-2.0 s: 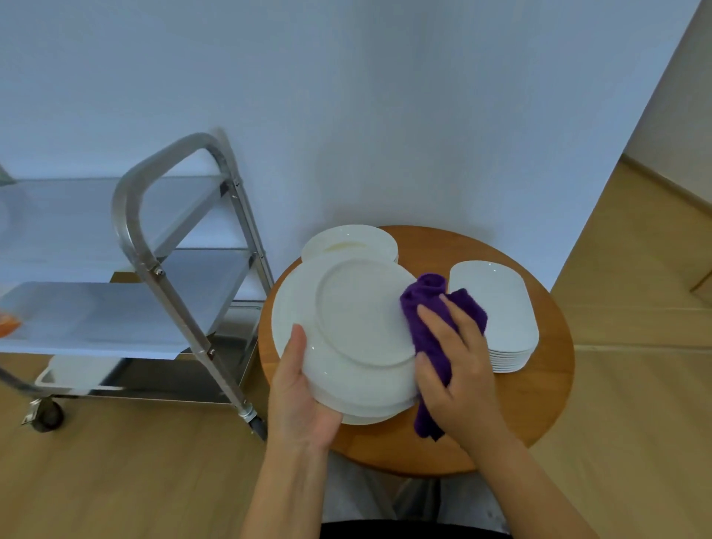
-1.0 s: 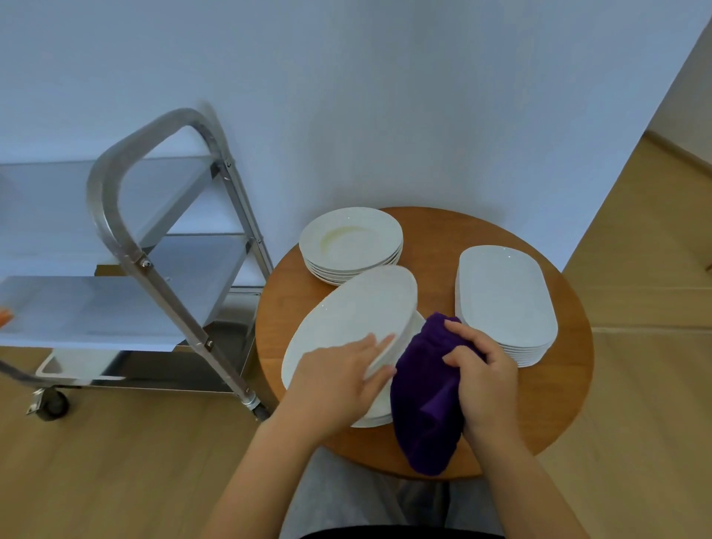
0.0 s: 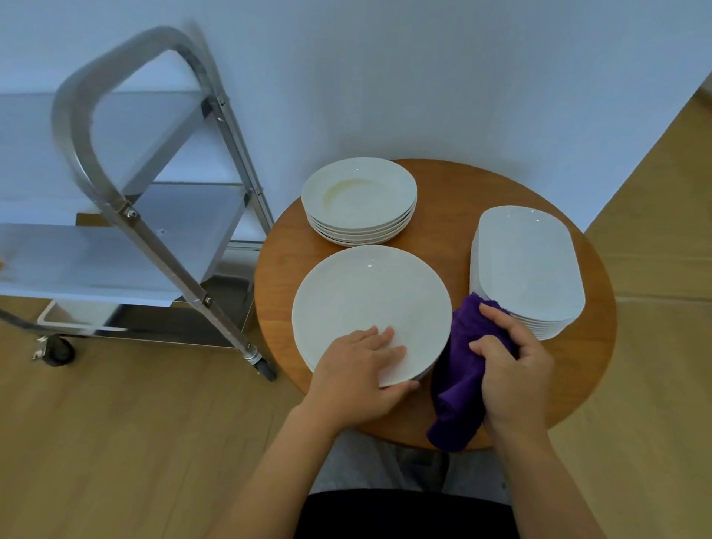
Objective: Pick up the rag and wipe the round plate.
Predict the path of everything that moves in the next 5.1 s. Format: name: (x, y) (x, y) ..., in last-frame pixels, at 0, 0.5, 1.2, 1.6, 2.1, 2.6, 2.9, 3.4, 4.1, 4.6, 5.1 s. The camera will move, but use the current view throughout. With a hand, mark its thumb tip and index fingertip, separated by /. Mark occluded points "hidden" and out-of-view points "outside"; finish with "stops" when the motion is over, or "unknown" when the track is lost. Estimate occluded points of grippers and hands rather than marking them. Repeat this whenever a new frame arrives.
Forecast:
purple rag: (465, 372) (464, 334) (416, 273) (431, 277) (477, 359) (543, 419) (536, 384) (490, 358) (424, 407) (472, 326) (436, 405)
round white plate: (359, 193) (359, 193) (355, 183) (356, 177) (402, 261) (422, 371) (412, 390) (458, 459) (410, 399) (455, 468) (422, 420)
left hand: (416, 377)/(407, 338) (391, 308)/(384, 290) (326, 222)/(325, 223) (320, 205)/(321, 204) (343, 297)/(352, 302) (328, 331)/(343, 319) (325, 348)/(346, 331) (378, 388)/(403, 347) (314, 367)/(351, 351) (354, 377)/(398, 364) (318, 361)/(349, 348)
right hand: (468, 335)/(479, 303) (462, 301)/(478, 261) (405, 246)/(417, 207) (435, 239)/(452, 223) (467, 296)/(472, 281) (536, 337)/(527, 317) (557, 377)/(601, 240) (411, 350)/(477, 295) (369, 479)/(349, 411) (410, 365)/(426, 291) (401, 490)/(391, 405)

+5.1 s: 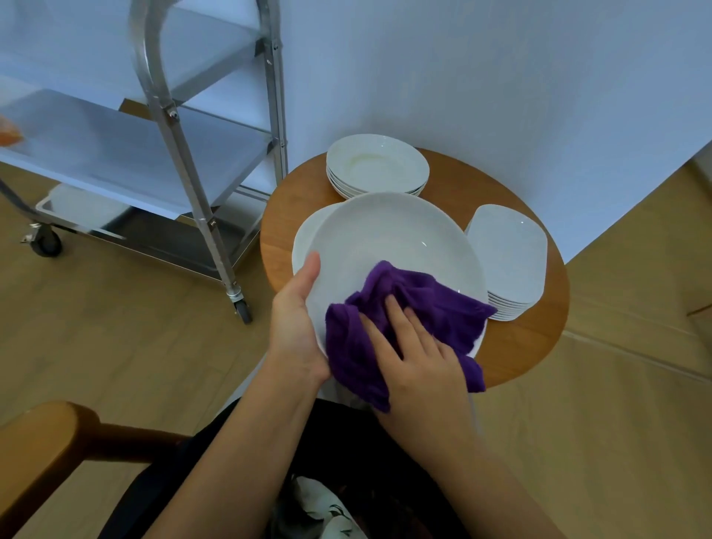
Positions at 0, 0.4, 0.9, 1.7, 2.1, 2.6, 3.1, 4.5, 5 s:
purple rag: (400, 322) (520, 283) (542, 287) (524, 227) (519, 283) (489, 303) (489, 282) (503, 312) (456, 341)
round white plate: (395, 283) (447, 238) (402, 254) (419, 232) (446, 237) (418, 291) (441, 263) (465, 235) (424, 254)
left hand: (320, 251)/(345, 254) (358, 222)/(338, 223) (384, 248)/(354, 209) (391, 239)/(390, 178) (395, 200)/(416, 187) (385, 216)/(401, 209) (478, 263)/(494, 254) (496, 319)/(497, 244) (345, 243)/(348, 251)
right hand: (354, 383)/(365, 312) (447, 269)/(497, 248) (593, 256)/(547, 253) (498, 238)/(538, 171) (514, 238)/(533, 227) (482, 266)/(487, 255) (492, 221)/(481, 222) (497, 260)/(512, 236) (480, 276)/(483, 261)

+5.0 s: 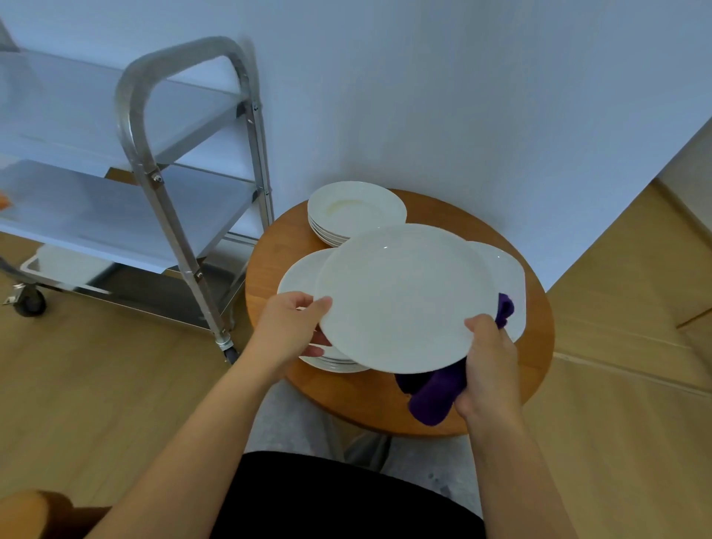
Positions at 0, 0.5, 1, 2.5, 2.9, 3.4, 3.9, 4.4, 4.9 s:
purple rag: (442, 387) (447, 340) (432, 325) (411, 287) (417, 288) (477, 402) (457, 293) (409, 317) (412, 374)
round white plate: (405, 298) (345, 294) (342, 294) (299, 286) stops
round white plate: (357, 208) (357, 208) (357, 208) (358, 199) (385, 210) (388, 327) (406, 348) (409, 362) (391, 352)
left hand: (326, 294)/(329, 302) (282, 295)/(285, 304) (284, 300)/(277, 305) (320, 208)/(323, 209) (330, 221)/(337, 224) (326, 272)/(338, 273) (327, 303)/(349, 298) (329, 306)/(357, 288) (308, 323)/(351, 314)
right hand: (459, 319)/(460, 304) (458, 296)/(471, 294) (443, 289)/(459, 281) (414, 250)/(422, 249) (426, 236)/(431, 242) (457, 346)/(456, 331) (441, 305)/(434, 280) (334, 334)/(348, 280) (392, 445)/(337, 415)

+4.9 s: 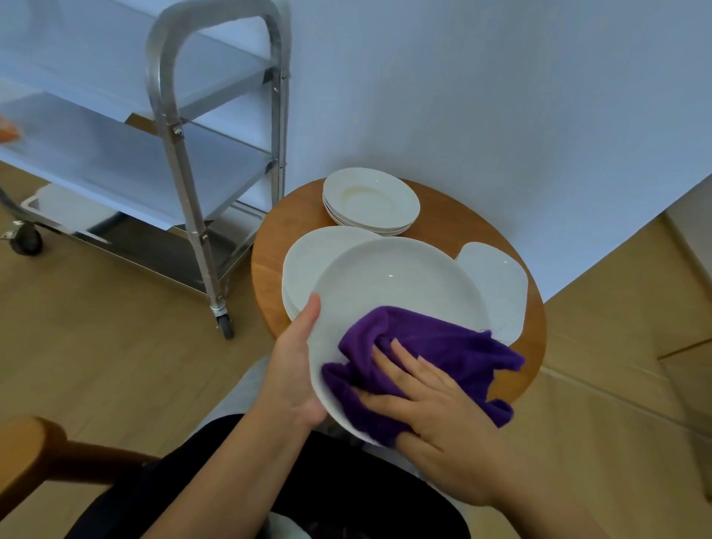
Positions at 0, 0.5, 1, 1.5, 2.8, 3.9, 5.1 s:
purple rag: (414, 358) (408, 352) (404, 293) (392, 358) (442, 253) (499, 305) (470, 378)
round white plate: (398, 333) (393, 328) (393, 354) (389, 300) (415, 325) (438, 286) (450, 280)
left hand: (320, 294)/(360, 293) (321, 284)/(358, 283) (324, 284)/(369, 278) (321, 270)/(347, 272) (429, 313)/(421, 237) (397, 240)/(419, 230) (410, 274)/(376, 211)
right hand: (385, 422)/(335, 387) (376, 416)/(353, 364) (369, 342)/(351, 287) (306, 438)/(329, 331) (416, 302)/(430, 177) (503, 268)/(514, 249) (502, 318)/(513, 293)

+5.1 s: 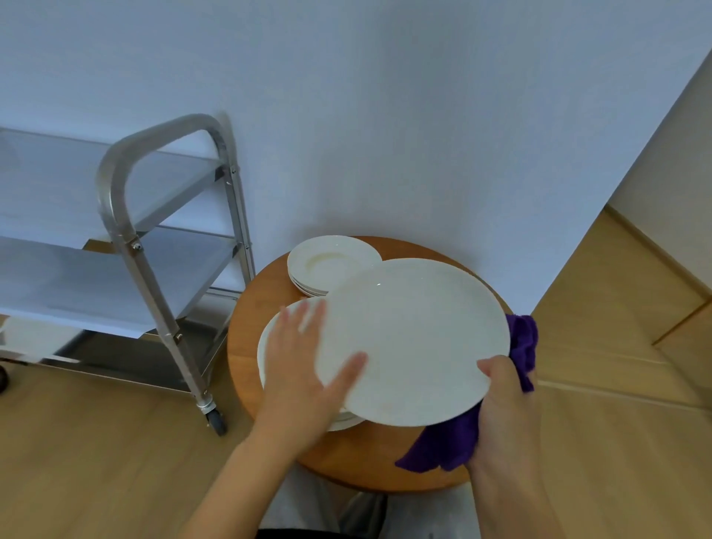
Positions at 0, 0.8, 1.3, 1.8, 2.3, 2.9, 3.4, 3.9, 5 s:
purple rag: (458, 433) (431, 368) (407, 357) (388, 322) (386, 335) (396, 335) (467, 460) (455, 381) (423, 390)
round white plate: (412, 341) (320, 334) (306, 318) (267, 372) stops
round white plate: (333, 262) (333, 262) (333, 262) (334, 259) (334, 257) (361, 261) (396, 369) (405, 384) (370, 396)
left hand: (372, 346)/(329, 291) (269, 345)/(274, 347) (274, 335)/(257, 342) (303, 267)/(293, 278) (297, 265)/(296, 263) (301, 272)/(305, 270) (336, 335)/(334, 326) (337, 354)/(346, 342) (295, 369)/(319, 339)
right hand: (472, 364)/(476, 336) (438, 332)/(457, 322) (409, 323)/(427, 313) (388, 285)/(401, 277) (384, 300)/(398, 291) (405, 282)/(421, 281) (455, 386)/(453, 367) (450, 356)/(449, 317) (405, 436)/(392, 381)

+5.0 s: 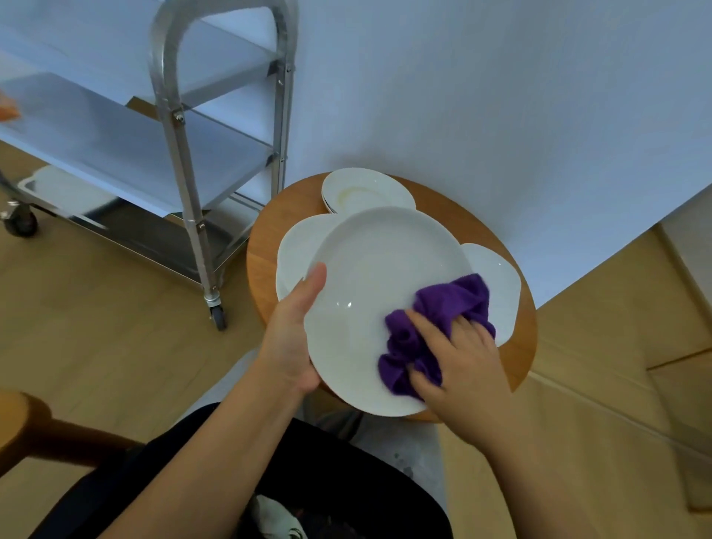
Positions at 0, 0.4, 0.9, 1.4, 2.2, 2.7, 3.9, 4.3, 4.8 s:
purple rag: (434, 328) (381, 330) (420, 308) (369, 320) (501, 298) (424, 254) (495, 281) (457, 297) (451, 279)
round white plate: (389, 311) (411, 328) (386, 296) (395, 268) (405, 233) (375, 302) (429, 253) (425, 257) (446, 217)
left hand: (322, 266)/(349, 250) (356, 260)/(387, 267) (323, 240)/(351, 233) (354, 213)/(353, 231) (360, 224)/(356, 196) (389, 278)/(395, 241) (356, 194)/(386, 206) (366, 205)/(391, 210) (449, 240)/(455, 253)
right hand: (406, 362)/(405, 312) (348, 373)/(335, 314) (389, 312)/(434, 242) (360, 322)/(366, 314) (545, 244)/(501, 237) (408, 266)/(411, 129) (504, 248)/(519, 248) (481, 276)/(519, 266) (467, 207)/(459, 204)

